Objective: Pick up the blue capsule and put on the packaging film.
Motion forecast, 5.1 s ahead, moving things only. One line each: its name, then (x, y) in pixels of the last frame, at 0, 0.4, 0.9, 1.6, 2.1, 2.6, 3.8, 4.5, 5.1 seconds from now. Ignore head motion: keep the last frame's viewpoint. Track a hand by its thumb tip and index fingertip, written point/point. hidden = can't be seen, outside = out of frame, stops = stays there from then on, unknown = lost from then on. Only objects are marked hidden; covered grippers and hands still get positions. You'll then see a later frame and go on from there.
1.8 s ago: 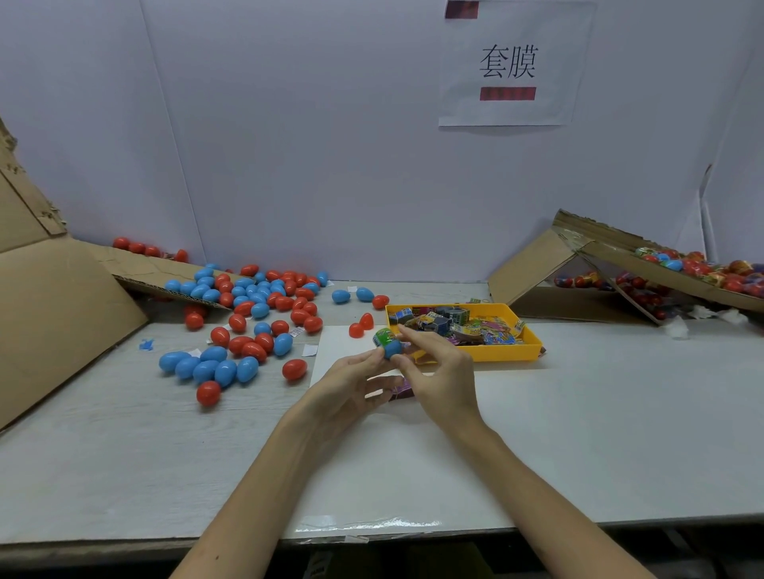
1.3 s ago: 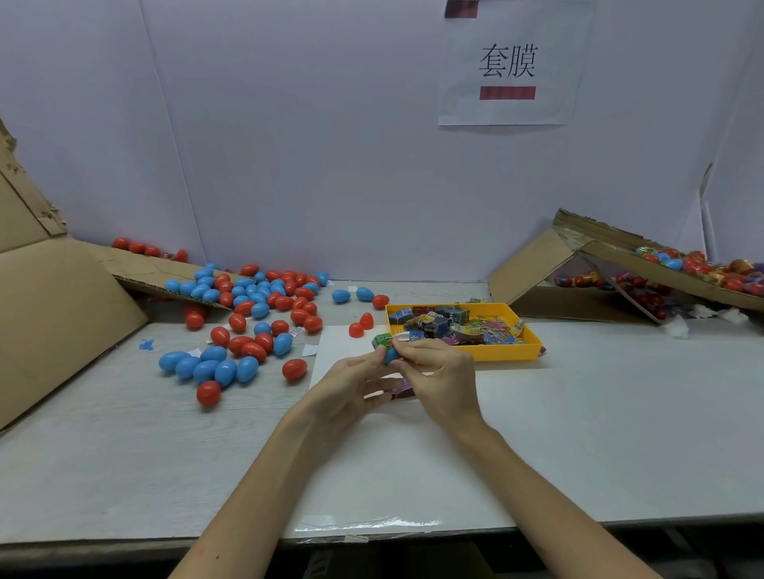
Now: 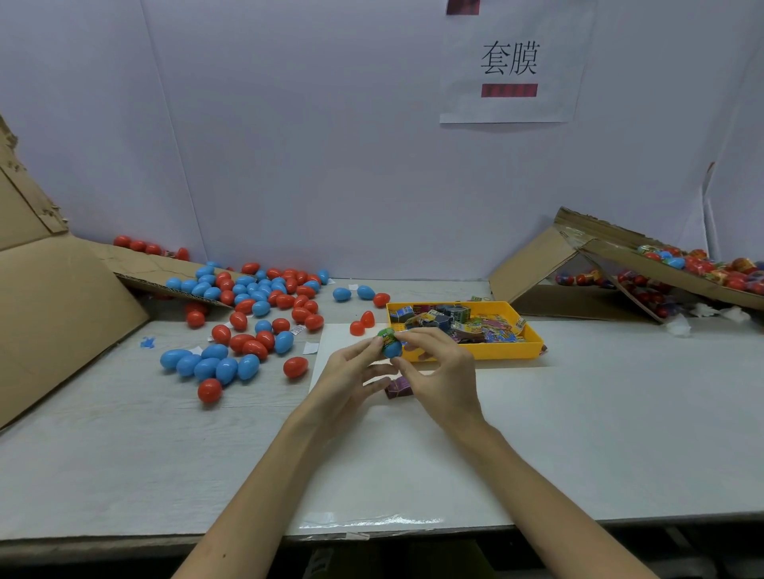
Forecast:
left hand: (384, 337)/(398, 339) (384, 343)/(396, 347) (384, 338)/(398, 338) (390, 345)/(401, 345) (390, 344)/(403, 351) (383, 333)/(399, 342) (402, 353)/(397, 328) (399, 351)/(394, 331) (396, 342)/(400, 334)
right hand: (395, 358)/(397, 328) (397, 357)/(397, 332) (393, 356)/(398, 327) (394, 363)/(398, 337) (394, 364)/(399, 341) (393, 356)/(395, 336) (408, 347)/(409, 350) (411, 341)/(397, 321) (404, 344)/(404, 328)

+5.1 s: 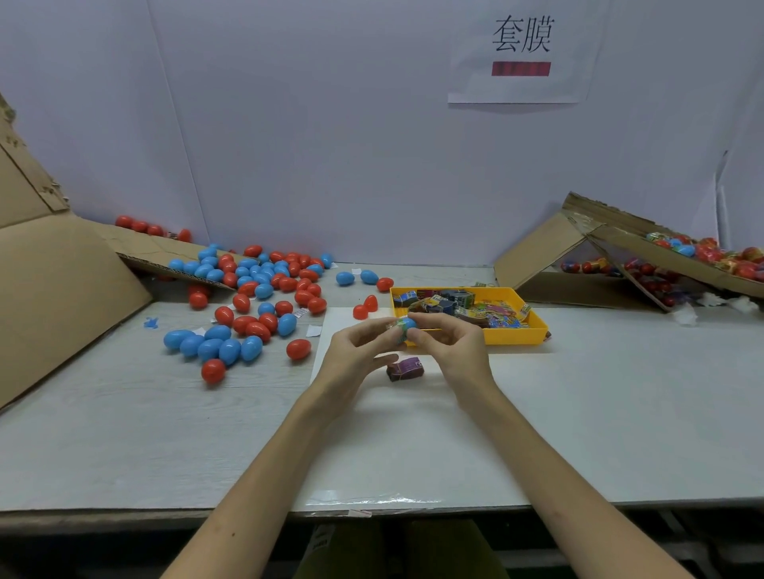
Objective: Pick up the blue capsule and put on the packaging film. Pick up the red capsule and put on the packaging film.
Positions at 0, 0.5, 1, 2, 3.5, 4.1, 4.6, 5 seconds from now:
blue plastic egg capsule: (403, 326) (402, 334) (400, 333) (392, 346) (483, 255) hidden hidden hidden
green printed film sleeve: (399, 330) (396, 336) (396, 342) (395, 346) (484, 257) hidden hidden hidden
red plastic egg capsule: (298, 349) (298, 349) (298, 349) (298, 349) (318, 343) (356, 338) (369, 358) (368, 360)
left hand: (400, 325)/(404, 317) (403, 337)/(405, 324) (394, 327)/(412, 331) (383, 326)/(412, 341) (316, 357)/(326, 331) (357, 332)/(368, 322) (399, 372)/(394, 357) (398, 369)/(394, 357)
right hand: (408, 327)/(408, 311) (406, 336)/(404, 320) (398, 336)/(398, 312) (399, 334)/(394, 322) (494, 248)/(483, 255) (424, 312)/(412, 311) (414, 370)/(395, 363) (403, 368)/(398, 363)

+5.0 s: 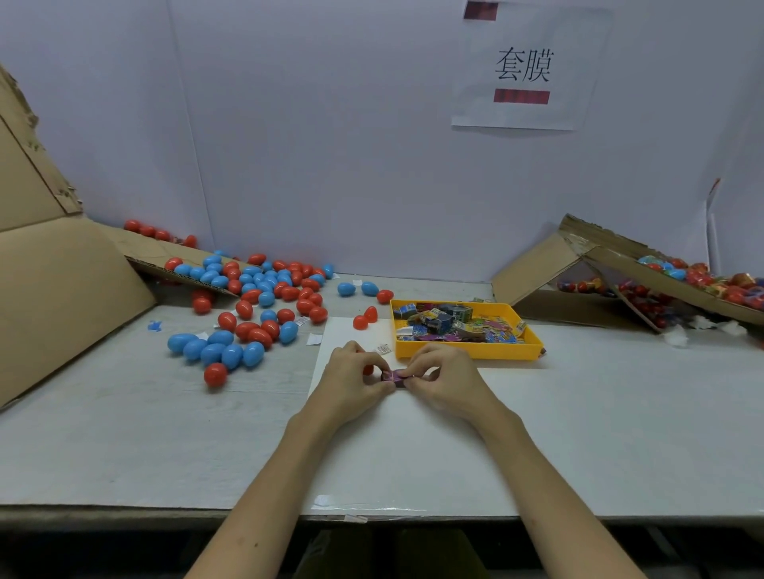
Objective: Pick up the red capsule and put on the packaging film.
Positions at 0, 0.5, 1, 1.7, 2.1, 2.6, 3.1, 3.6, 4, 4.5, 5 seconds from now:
purple printed film sleeve: (396, 376) (398, 376) (402, 377) (405, 344) (398, 347) (405, 353) (405, 351) (397, 360) (395, 367) (399, 357) (404, 357)
left hand: (397, 380)/(392, 367) (394, 382)/(392, 364) (395, 383)/(391, 365) (417, 369)/(412, 358) (397, 346)/(400, 346) (406, 352)/(404, 354) (398, 351)/(400, 353) (394, 356)/(390, 359) (391, 363)/(388, 365) (396, 355)/(396, 367) (397, 359)/(399, 372)
right hand: (401, 378)/(396, 373) (401, 368)/(413, 376) (410, 371)/(413, 376) (414, 350)/(415, 348) (402, 355)/(403, 351) (408, 349)/(405, 353) (412, 345)/(408, 344) (400, 356)/(399, 361) (400, 362)/(398, 362) (405, 355)/(403, 358) (409, 347)/(404, 349)

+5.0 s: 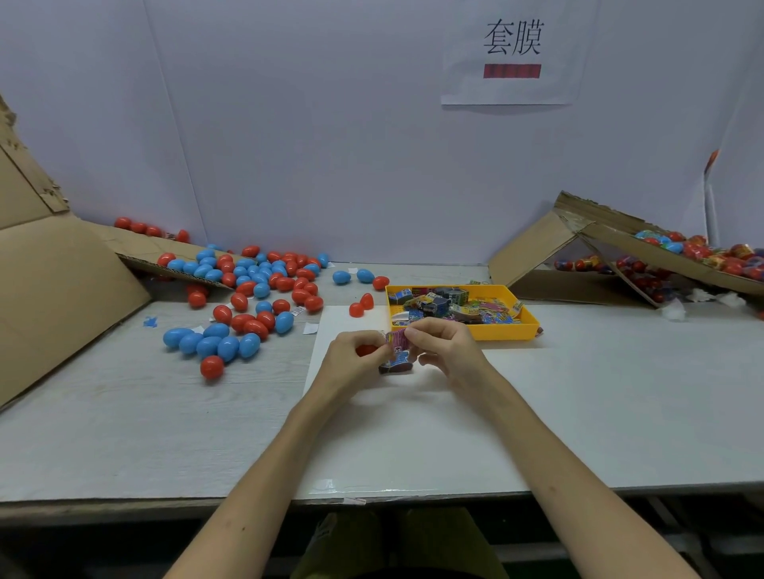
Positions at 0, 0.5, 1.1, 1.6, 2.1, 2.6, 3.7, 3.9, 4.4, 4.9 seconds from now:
red plastic egg capsule: (366, 350) (366, 345) (375, 326) (382, 333) (381, 332) (380, 333) (385, 346) (386, 346) (391, 343) (385, 327)
purple printed film sleeve: (398, 341) (396, 339) (406, 327) (404, 328) (401, 329) (398, 332) (399, 343) (399, 343) (403, 336) (389, 317)
left hand: (393, 344)/(395, 356) (395, 337)/(396, 342) (383, 327)/(378, 313) (391, 331)/(385, 317) (389, 330)/(384, 317) (388, 332)/(386, 321) (401, 360)/(393, 335) (402, 356)/(394, 334) (399, 345)/(402, 327) (384, 327)/(382, 318)
right hand: (404, 331)/(399, 333) (401, 336)/(395, 332) (415, 319)/(409, 317) (412, 320)/(406, 316) (411, 323)/(402, 318) (408, 327)/(397, 324) (398, 341)/(393, 339) (399, 338)/(394, 337) (399, 340)/(402, 335) (392, 331)/(404, 318)

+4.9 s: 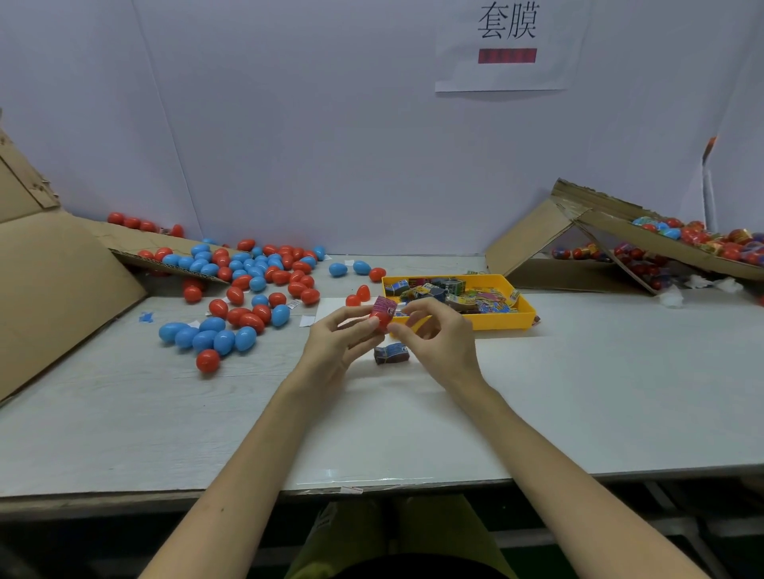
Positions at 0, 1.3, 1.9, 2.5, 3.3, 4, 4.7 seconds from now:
left hand: (379, 318)/(378, 309) (382, 323)/(395, 319) (383, 312)/(401, 316) (385, 320)/(402, 324) (382, 313)/(397, 319) (384, 319)/(397, 324) (386, 325)/(400, 327)
right hand: (387, 322)/(399, 308) (387, 330)/(391, 306) (382, 331)/(390, 296) (386, 333)/(392, 310) (384, 331)/(388, 306) (384, 333)/(392, 308) (387, 334)/(393, 312)

